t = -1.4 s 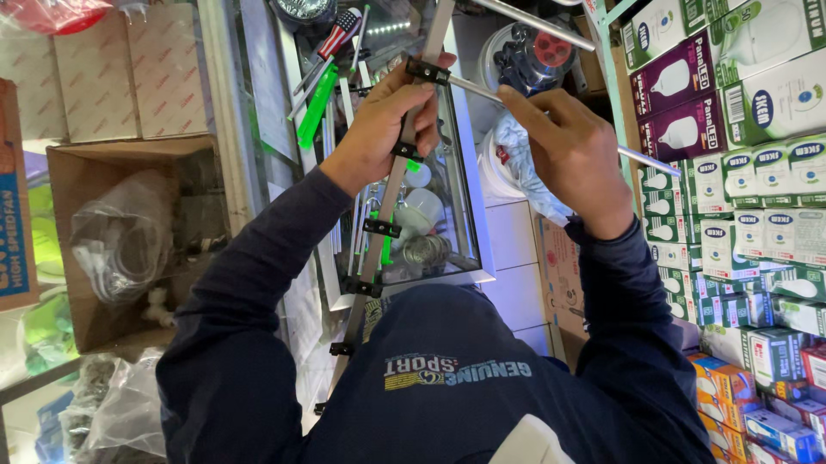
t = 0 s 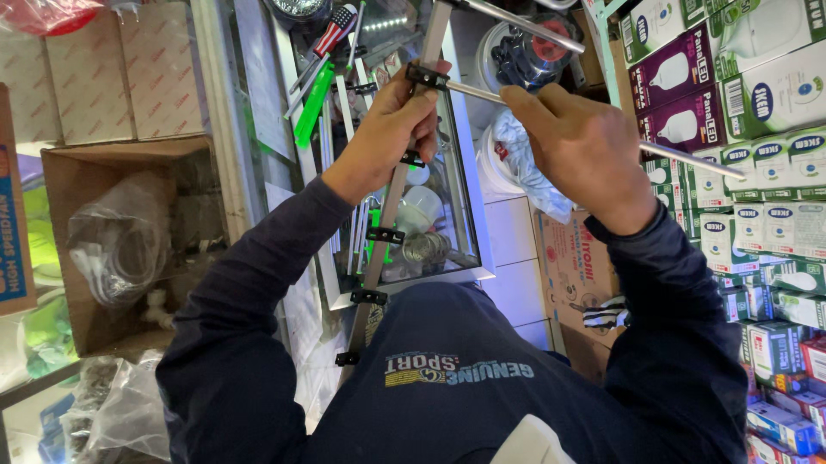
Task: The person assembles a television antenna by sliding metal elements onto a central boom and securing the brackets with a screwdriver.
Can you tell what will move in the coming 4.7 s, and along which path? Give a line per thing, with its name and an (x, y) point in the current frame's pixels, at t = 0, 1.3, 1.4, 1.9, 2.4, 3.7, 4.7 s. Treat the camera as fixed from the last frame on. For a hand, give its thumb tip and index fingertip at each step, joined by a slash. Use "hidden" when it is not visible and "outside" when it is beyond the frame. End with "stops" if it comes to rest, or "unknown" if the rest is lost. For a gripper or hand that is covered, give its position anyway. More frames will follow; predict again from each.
TV antenna boom with black brackets and green housing: (417, 106) (427, 108) (429, 106) (425, 111) (422, 112) (418, 108) (433, 90)
thin aluminium antenna rod: (591, 129) (558, 128) (564, 129) (531, 122) (504, 116) (547, 130) (627, 118)
left hand: (432, 93)/(450, 70) (440, 98)/(437, 106) (440, 97)/(438, 104) (436, 98)/(465, 89) (410, 82)/(466, 81) (411, 68)/(459, 81) (432, 60)/(466, 58)
right hand: (528, 113)/(511, 94) (502, 108)/(508, 109) (504, 108)/(509, 106) (494, 108)/(496, 104) (487, 106)/(485, 112) (525, 122)/(526, 108) (597, 102)/(592, 90)

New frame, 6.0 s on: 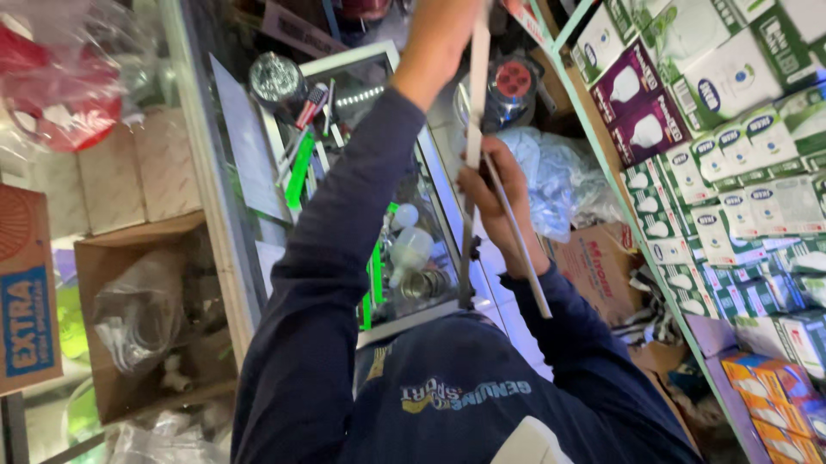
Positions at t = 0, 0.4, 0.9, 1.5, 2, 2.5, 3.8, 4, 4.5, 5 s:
TV antenna boom with black brackets and green housing: (478, 77) (446, 78) (388, 145) (362, 153) (368, 154) (399, 157) (568, 154) (563, 153) (558, 142) (562, 145)
thin aluminium antenna rod: (515, 232) (566, 226) (602, 116) (419, 234) (423, 234) (437, 236) (567, 255) (579, 258) (574, 241) (573, 257)
left hand: outside (411, 12)/(446, 13) (356, 131)/(372, 126) (333, 147)/(343, 143) (347, 152)/(344, 147) (382, 160)/(385, 152) (573, 156)/(562, 152) (567, 151)/(556, 148) (548, 141)/(553, 131) (551, 139)/(550, 136)
right hand: (461, 173)/(468, 152) (505, 177)/(511, 158) (554, 146)/(555, 126) (420, 246)/(412, 219) (416, 239)/(411, 215) (432, 235)/(426, 213) (560, 255)/(576, 219) (569, 251)/(583, 215) (563, 234)/(579, 200) (563, 235)/(573, 206)

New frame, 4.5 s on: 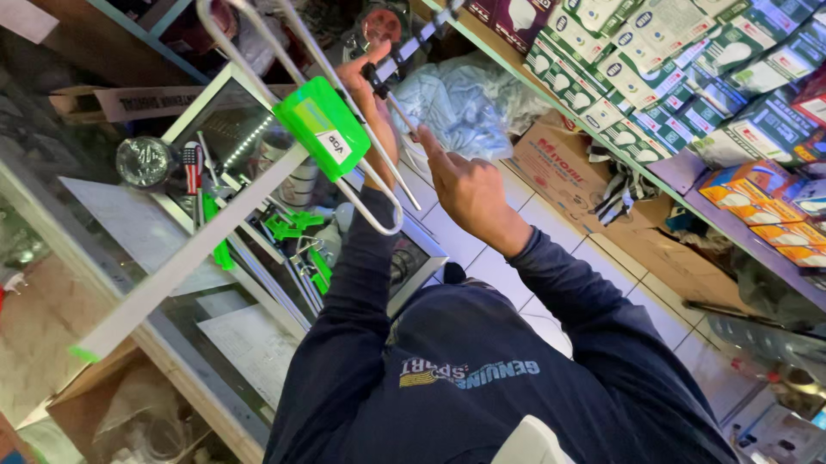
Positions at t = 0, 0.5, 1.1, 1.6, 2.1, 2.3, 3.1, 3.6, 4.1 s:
TV antenna boom with black brackets and green housing: (376, 75) (378, 77) (398, 77) (401, 84) (398, 83) (396, 87) (392, 99) (392, 94) (365, 82)
thin aluminium antenna rod: (444, 168) (448, 186) (460, 193) (447, 190) (454, 190) (455, 189) (448, 196) (445, 203) (431, 162)
left hand: (362, 81)/(367, 64) (361, 78)/(363, 73) (379, 78)/(387, 73) (383, 77)/(385, 75) (377, 81)/(384, 76) (377, 83)/(379, 78) (364, 86)/(374, 78) (373, 96)/(361, 78) (408, 256)/(405, 235)
right hand: (433, 165)/(424, 127) (429, 168)/(421, 136) (437, 161)/(419, 142) (431, 163)/(421, 141) (429, 155)/(413, 139) (431, 151)/(416, 137) (430, 177)/(418, 140) (428, 178)/(407, 166) (412, 146)/(402, 136)

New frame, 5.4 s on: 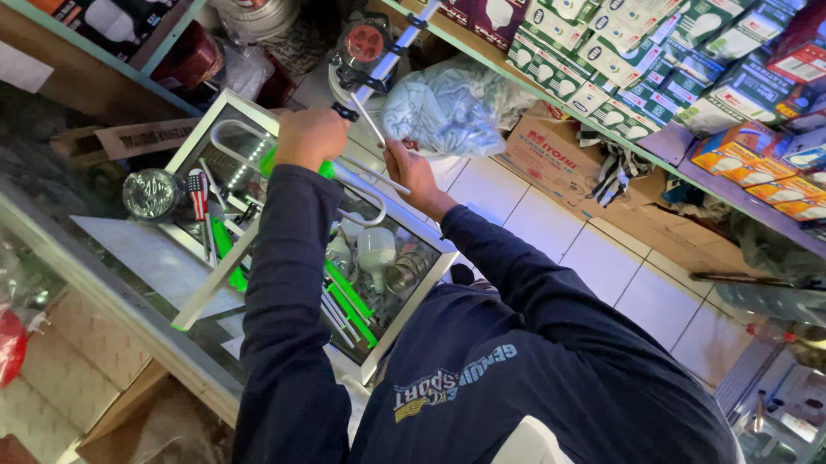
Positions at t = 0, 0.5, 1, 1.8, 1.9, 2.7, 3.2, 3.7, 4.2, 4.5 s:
TV antenna boom with black brackets and green housing: (348, 107) (340, 116) (358, 133) (368, 156) (364, 166) (374, 182) (371, 198) stops
thin aluminium antenna rod: (396, 159) (434, 174) (427, 208) (426, 216) (421, 220) (418, 210) (422, 227) (433, 228) stops
left hand: (344, 122)/(332, 130) (335, 134)/(320, 140) (355, 150)/(338, 158) (363, 173)/(352, 180) (359, 183)/(350, 190) (372, 196)/(367, 202) (370, 211)/(362, 218) stops
right hand: (385, 155)/(385, 143) (430, 177)/(424, 149) (427, 217)/(409, 182) (425, 224)/(404, 194) (420, 226)/(399, 198) (428, 223)/(415, 201) (425, 230)/(404, 215) (434, 233)/(408, 218) (430, 223)/(408, 210) (423, 227)/(406, 212)

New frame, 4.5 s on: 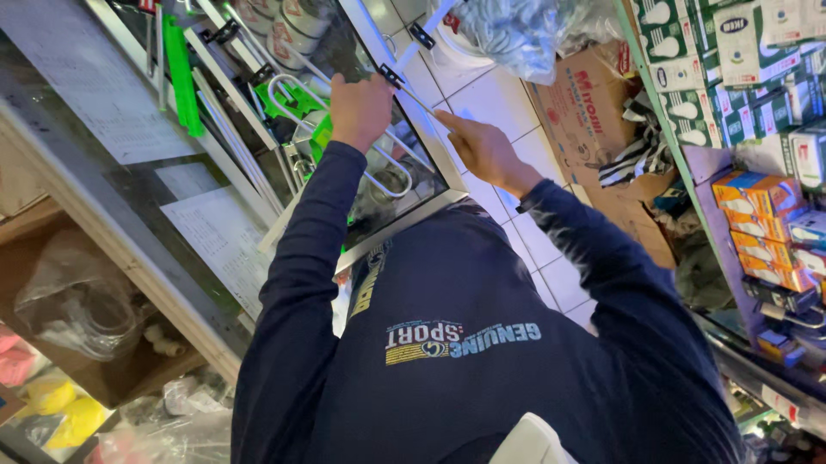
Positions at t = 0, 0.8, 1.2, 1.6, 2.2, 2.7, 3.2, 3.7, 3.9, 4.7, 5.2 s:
thin aluminium antenna rod: (462, 139) (461, 138) (463, 132) (465, 137) (471, 137) (468, 135) (463, 130) (465, 138) (460, 131) (444, 120) (424, 113)
right hand: (451, 138)/(439, 112) (456, 138)/(440, 107) (446, 125)/(428, 118) (445, 133)/(443, 105) (459, 131)/(447, 141) (470, 144)/(449, 111) (447, 122)/(432, 128) (470, 150)/(469, 135) (466, 146)/(464, 139) (458, 141)/(456, 123) (457, 143)/(455, 145)

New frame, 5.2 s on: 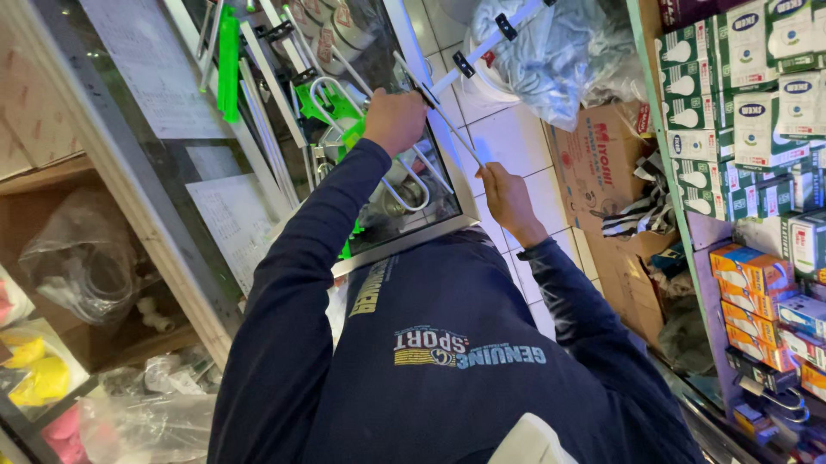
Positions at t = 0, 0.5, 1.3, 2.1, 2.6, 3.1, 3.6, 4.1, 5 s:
thin aluminium antenna rod: (458, 137) (440, 111) (434, 100) (429, 100) (433, 102) (433, 99) (434, 96) (434, 92) (435, 90)
right hand: (483, 171)/(480, 173) (468, 155)/(467, 159) (461, 143)/(461, 150) (475, 137)/(464, 149) (479, 151)/(472, 156) (471, 150)/(466, 159) (473, 156)/(475, 153) stops

